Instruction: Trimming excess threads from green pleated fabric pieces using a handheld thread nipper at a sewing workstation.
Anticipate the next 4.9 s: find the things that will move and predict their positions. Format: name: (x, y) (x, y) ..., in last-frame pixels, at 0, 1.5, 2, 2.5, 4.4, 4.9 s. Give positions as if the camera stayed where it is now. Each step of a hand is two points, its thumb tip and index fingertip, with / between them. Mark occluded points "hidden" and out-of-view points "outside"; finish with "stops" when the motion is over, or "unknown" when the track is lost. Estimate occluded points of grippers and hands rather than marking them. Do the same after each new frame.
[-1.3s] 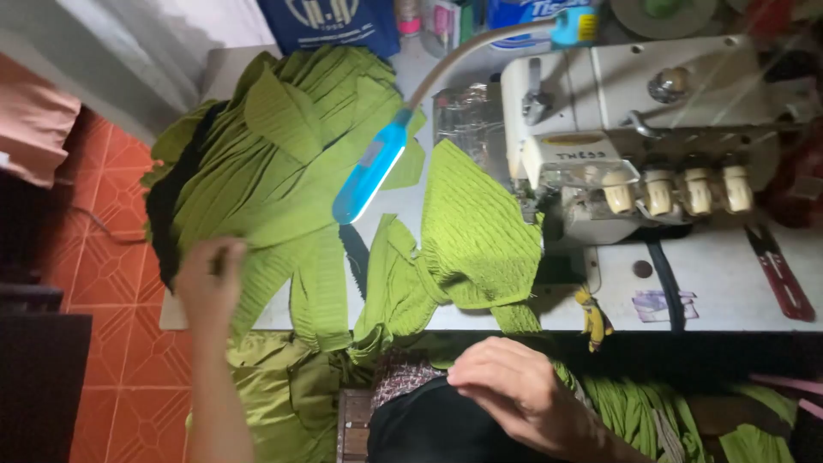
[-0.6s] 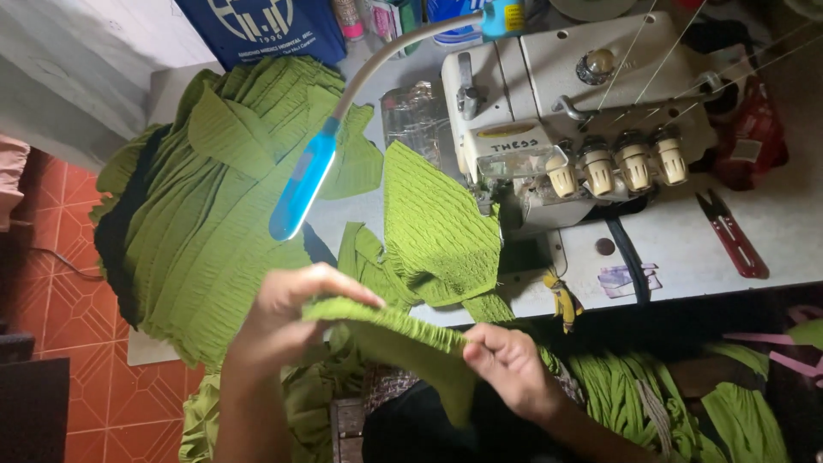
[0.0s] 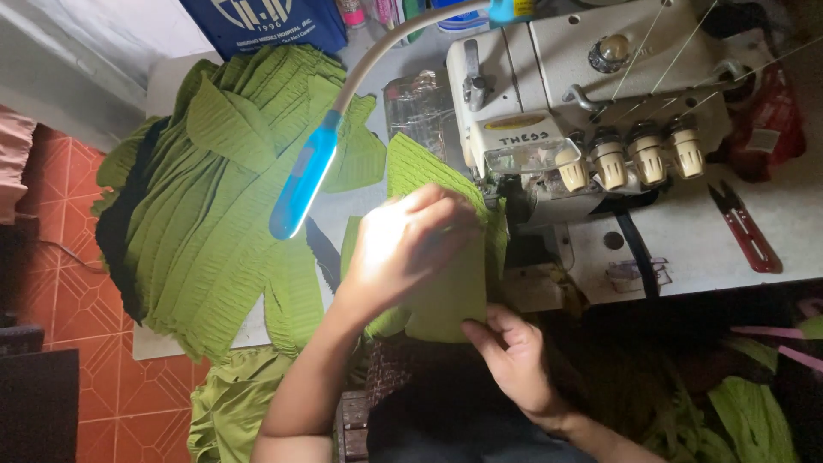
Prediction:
green pleated fabric panel: (450, 289) (455, 253) (469, 250) (468, 250) (452, 254) (453, 257)
green smocked garment: (422, 180) (409, 218) (412, 229) (411, 236) (405, 227) (411, 235)
left hand: (473, 232)/(472, 223) (515, 257)/(502, 204) (500, 329)/(496, 330) (507, 332)/(504, 328) (345, 112)/(359, 103) (373, 282)/(370, 289)
right hand: (467, 325)/(471, 331) (503, 319)/(504, 310) (516, 324)/(507, 297) (519, 329)/(508, 295) (459, 323)/(448, 306) (465, 339)/(452, 323)

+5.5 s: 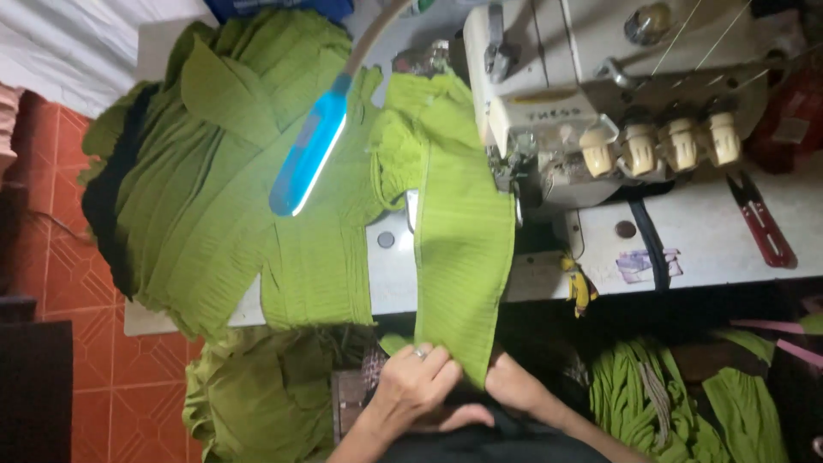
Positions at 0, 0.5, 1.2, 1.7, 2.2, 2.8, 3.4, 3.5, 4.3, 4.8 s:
green pleated fabric panel: (463, 244) (447, 239) (468, 252) (467, 220) (464, 202) (456, 170) (454, 155) stops
green smocked garment: (418, 167) (433, 193) (427, 187) (428, 181) (428, 183) (420, 170) (416, 167) (415, 175) (390, 215) (394, 220)
left hand: (494, 414)/(439, 387) (360, 351)/(365, 356) (485, 421)/(484, 425) (499, 374)/(496, 377) (512, 366)/(506, 362) (511, 314)/(496, 330) (498, 297)/(491, 287) (472, 308)/(461, 272) (503, 277)/(519, 261) (509, 289)/(519, 281)
right hand: (464, 352)/(449, 336) (470, 374)/(448, 374) (488, 412)/(465, 410) (499, 373)/(482, 361) (502, 328)/(487, 316) (510, 272)/(501, 250) (503, 272)/(491, 263) (489, 279)/(486, 256) (497, 302)/(497, 278) (509, 307)/(499, 281)

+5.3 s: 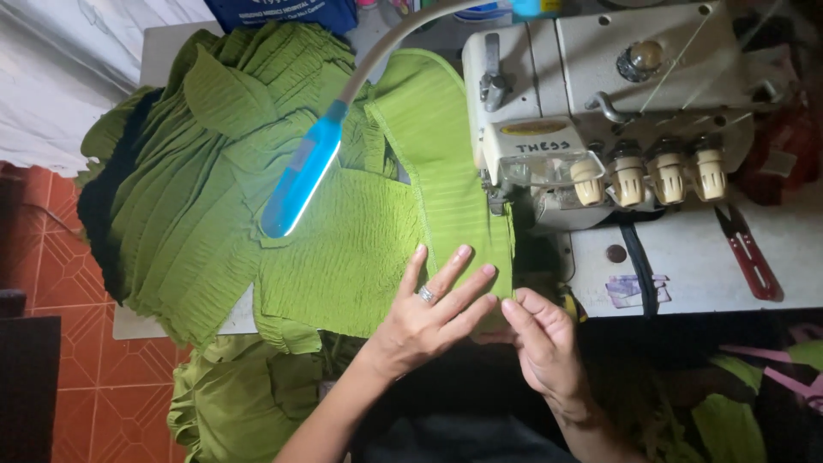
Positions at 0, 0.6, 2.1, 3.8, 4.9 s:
red thread nipper: (747, 253) (747, 253) (471, 212) (739, 264) (739, 264)
green pleated fabric panel: (444, 167) (432, 125) (403, 175) hidden hidden
green smocked garment: (379, 231) (366, 207) (337, 224) (455, 315) (424, 352)
left hand: (496, 321)/(493, 296) (461, 237)/(483, 226) (423, 251)/(403, 198) (249, 427)/(322, 442) (220, 366)/(225, 351)
right hand: (506, 304)/(496, 314) (503, 223)/(496, 269) (477, 216)/(483, 218) (641, 322)/(636, 295) (654, 335)/(601, 309)

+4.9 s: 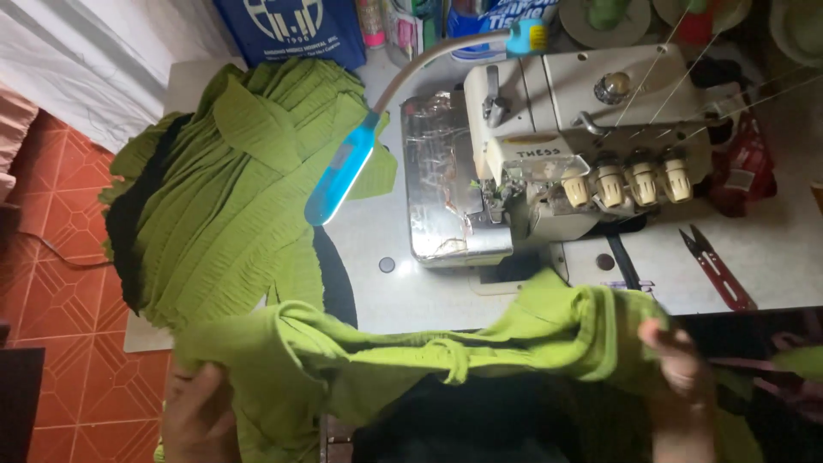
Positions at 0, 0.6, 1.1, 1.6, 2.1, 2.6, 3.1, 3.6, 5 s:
green smocked garment: (437, 350) (428, 342) (407, 292) (363, 282) (415, 262) (383, 256) (409, 257) (416, 261) (434, 276)
left hand: (243, 371)/(247, 357) (193, 361)/(204, 325) (286, 229)/(219, 185) (442, 276)/(443, 287) (384, 191)/(361, 175) (454, 249)/(466, 211) (439, 219)/(441, 186) (427, 218)/(446, 197) (452, 231)/(457, 224)
right hand: (643, 324)/(596, 306) (610, 250)/(582, 257) (566, 247)/(521, 259) (618, 282)/(575, 225) (484, 294)/(479, 283) (485, 289)/(481, 287) (487, 294)/(505, 280) (463, 280)/(453, 281) (501, 295)/(508, 302)

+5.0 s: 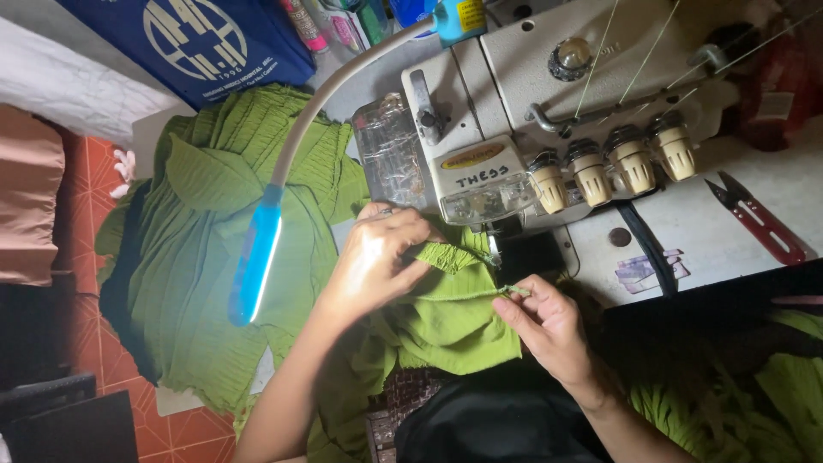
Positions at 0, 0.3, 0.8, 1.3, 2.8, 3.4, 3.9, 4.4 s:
green smocked garment: (418, 302) (413, 302) (397, 309) (374, 286) (375, 293) (383, 287) (398, 263) (406, 272)
left hand: (425, 252)/(431, 241) (440, 239)/(432, 225) (445, 229)/(428, 225) (475, 291)/(472, 239) (458, 291)/(452, 274) (478, 310)/(482, 274) (446, 270)/(472, 242) (274, 313)/(278, 315)
right hand: (497, 307)/(507, 312) (491, 305)/(493, 320) (485, 324)/(485, 316) (496, 331)/(497, 334) (514, 317)/(514, 300) (511, 314)/(505, 296) (497, 301)/(504, 261) (489, 331)/(487, 315)

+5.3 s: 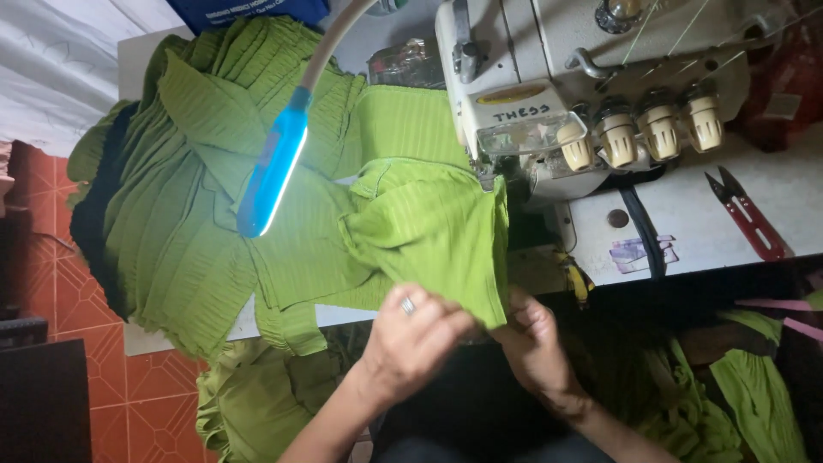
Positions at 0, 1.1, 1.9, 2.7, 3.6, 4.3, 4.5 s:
green smocked garment: (405, 219) (399, 195) (399, 195) (399, 195) (399, 195) (409, 194) (414, 199)
narrow green fabric strap: hidden hidden (369, 274) (326, 238) (293, 221) (225, 200) (223, 195)
left hand: (475, 317)/(471, 315) (387, 323)/(404, 317) (207, 291)/(223, 304) (481, 284)/(467, 281) (450, 272)/(438, 275) (415, 237)/(413, 247) (424, 244)/(422, 249)
right hand: (477, 323)/(481, 300) (621, 332)/(607, 321) (663, 274)/(650, 253) (547, 267)/(526, 246) (478, 250)/(504, 234) (493, 251)/(499, 256) (479, 284)/(487, 260)

